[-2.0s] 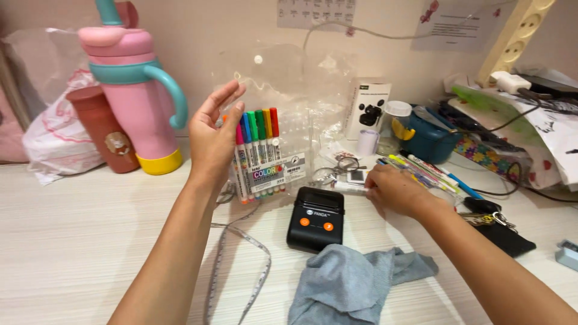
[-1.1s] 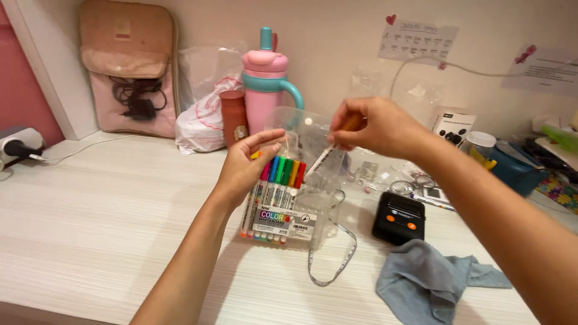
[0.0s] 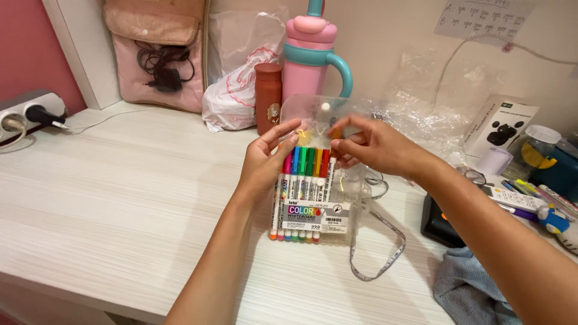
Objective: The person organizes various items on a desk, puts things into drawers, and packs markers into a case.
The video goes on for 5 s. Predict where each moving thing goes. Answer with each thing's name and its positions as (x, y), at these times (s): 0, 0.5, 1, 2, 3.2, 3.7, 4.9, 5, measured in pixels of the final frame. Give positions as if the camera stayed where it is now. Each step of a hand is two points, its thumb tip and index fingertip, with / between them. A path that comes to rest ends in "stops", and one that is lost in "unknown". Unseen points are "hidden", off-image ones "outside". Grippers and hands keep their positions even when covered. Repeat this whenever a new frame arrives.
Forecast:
clear plastic marker case: (314, 190) (313, 191) (313, 197) (319, 172) (423, 153) (422, 147) (315, 161) (313, 161)
brown-capped marker: (331, 170) (328, 173) (324, 191) (327, 172) (437, 153) (437, 143) (327, 164) (326, 163)
purple-capped marker: (513, 210) (513, 210) (513, 210) (513, 210) (513, 210) (525, 171) (371, 92) (359, 100)
left hand: (296, 137)/(300, 123) (293, 139)/(297, 124) (291, 141)/(297, 129) (280, 130)/(282, 117) (418, 105)/(422, 93) (408, 95)/(411, 80) (291, 105)/(296, 88) (289, 106)/(294, 88)
right hand: (336, 144)/(329, 138) (335, 148)/(324, 134) (333, 155)/(322, 148) (445, 159)/(439, 142) (529, 217)/(526, 216) (534, 186)/(538, 181) (371, 81)/(386, 37) (359, 93)/(362, 49)

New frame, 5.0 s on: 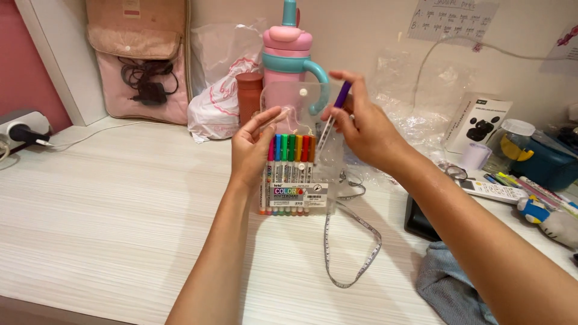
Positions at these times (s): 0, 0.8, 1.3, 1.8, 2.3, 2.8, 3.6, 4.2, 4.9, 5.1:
clear plastic marker case: (299, 172) (296, 173) (296, 172) (296, 174) (294, 175) (288, 167) (435, 131) (482, 150) (453, 131) (426, 129)
brown-capped marker: (310, 173) (306, 174) (307, 174) (308, 177) (307, 177) (301, 165) (447, 129) (496, 148) (466, 129) (442, 129)
purple-capped marker: (332, 119) (316, 158) (315, 160) (316, 168) (313, 178) (307, 165) (452, 128) (502, 147) (472, 129) (445, 130)
left hand: (275, 125)/(279, 109) (272, 127)/(277, 110) (271, 127)/(277, 110) (273, 127)/(278, 112) (273, 127)/(278, 113) (257, 121)/(257, 111) (406, 74)/(413, 53) (455, 104)/(462, 86) (440, 82)/(432, 61) (424, 94)/(411, 55)
right hand: (332, 113)/(333, 77) (318, 140)/(312, 123) (322, 134)/(313, 124) (318, 138)/(314, 132) (316, 147)/(310, 138) (331, 168)/(329, 131) outside (572, 214)/(563, 205) (481, 146)/(471, 135) (448, 146)/(437, 141)

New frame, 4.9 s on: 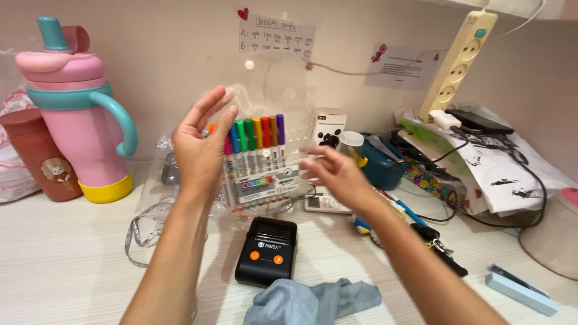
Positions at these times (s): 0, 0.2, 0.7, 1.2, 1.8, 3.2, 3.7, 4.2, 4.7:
clear plastic marker case: (265, 160) (235, 163) (219, 137) (163, 126) (239, 135) (105, 269) (104, 279) (106, 286) (106, 287)
brown-capped marker: (276, 155) (251, 160) (235, 138) (181, 119) (255, 132) (124, 267) (119, 278) (124, 281) (126, 283)
purple-capped marker: (284, 153) (258, 159) (242, 140) (188, 117) (262, 132) (135, 266) (133, 277) (134, 280) (135, 281)
left hand: (234, 112)/(225, 89) (219, 126)/(195, 85) (199, 151)/(198, 143) (154, 142)/(149, 135) (227, 148)/(223, 140) (76, 257)/(89, 234) (88, 267)/(106, 255) (88, 269)/(104, 255) (85, 273)/(102, 257)
right hand: (307, 165)/(302, 154) (281, 169)/(274, 164) (280, 155)/(276, 149) (261, 206)/(261, 200) (331, 200)/(329, 191) (121, 225)/(124, 199) (118, 259)/(118, 249) (129, 258)/(111, 252) (137, 257)/(120, 257)

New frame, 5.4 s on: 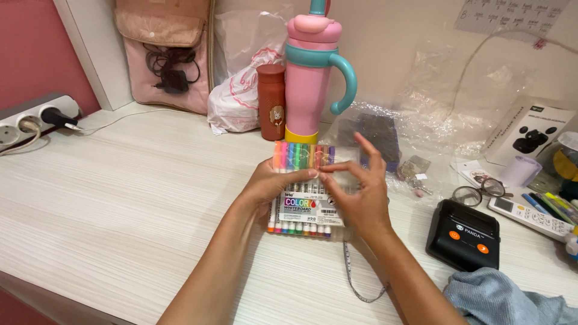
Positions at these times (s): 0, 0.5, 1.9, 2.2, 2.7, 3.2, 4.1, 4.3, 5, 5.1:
clear plastic marker case: (310, 192) (317, 186) (158, 160) (160, 159) (164, 151) (201, 146) outside hidden hidden hidden
brown-capped marker: (322, 190) (328, 183) (174, 161) (176, 164) (182, 160) (218, 152) outside outside outside outside
purple-capped marker: (330, 190) (335, 184) (180, 160) (182, 163) (188, 160) (225, 151) outside outside outside outside
left hand: (314, 173)/(308, 163) (321, 175)/(307, 158) (145, 137)/(128, 138) (159, 138)/(146, 136) (162, 127)/(161, 140) (201, 108)/(207, 121) outside/(558, 226) outside outside outside
right hand: (321, 180)/(328, 171) (327, 172)/(337, 156) (199, 105)/(196, 101) (198, 90)/(195, 87) (191, 90)/(184, 87) (217, 91)/(211, 91) outside outside outside outside

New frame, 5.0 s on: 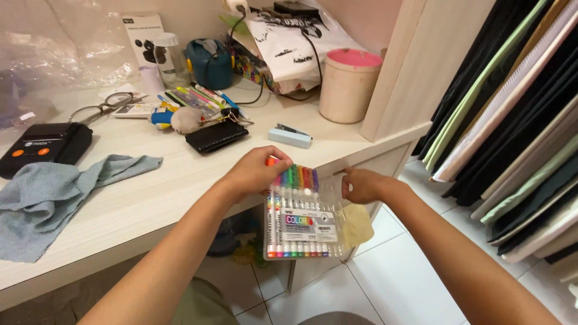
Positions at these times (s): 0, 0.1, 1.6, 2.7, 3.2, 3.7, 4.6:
clear plastic marker case: (303, 213) (302, 215) (411, 185) (420, 198) (420, 198) (420, 198) hidden
light wooden drawer: (368, 172) (370, 174) (408, 236) (408, 236) (418, 238) (394, 224) (347, 185)
left hand: (291, 163)/(289, 166) (288, 165)/(287, 167) (380, 176)/(374, 168) (400, 195)/(396, 191) (389, 174)/(392, 172) (384, 169)/(390, 163) (356, 140)/(353, 139)
right hand: (349, 197)/(346, 197) (354, 196)/(353, 197) (419, 183)/(421, 175) (423, 197)/(419, 198) (460, 208)/(478, 200) (442, 186)/(468, 187) (412, 128)/(441, 114)

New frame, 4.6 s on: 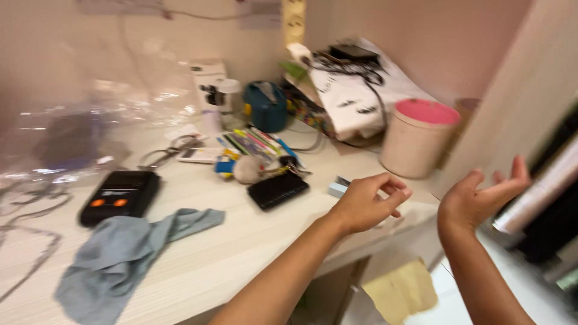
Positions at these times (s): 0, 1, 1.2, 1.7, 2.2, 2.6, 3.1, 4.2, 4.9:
crinkled clear plastic bag: (68, 149) (68, 149) (65, 158) (100, 158) (53, 119) outside outside outside outside
translucent plastic bag: (140, 86) (140, 86) (140, 86) (140, 86) (140, 86) (140, 86) (140, 86) (140, 86) (120, 84)
left hand: (409, 196)/(401, 191) outside outside (18, 176)/(5, 183) outside outside outside (59, 122)/(49, 108) (17, 124)/(6, 110)
right hand: (472, 178)/(511, 163) (118, 135)/(144, 125) (108, 141)/(139, 130) (143, 137)/(159, 141) (113, 110)/(128, 99) (21, 152)/(18, 153) outside (157, 79)/(149, 72) (139, 59)/(140, 58)

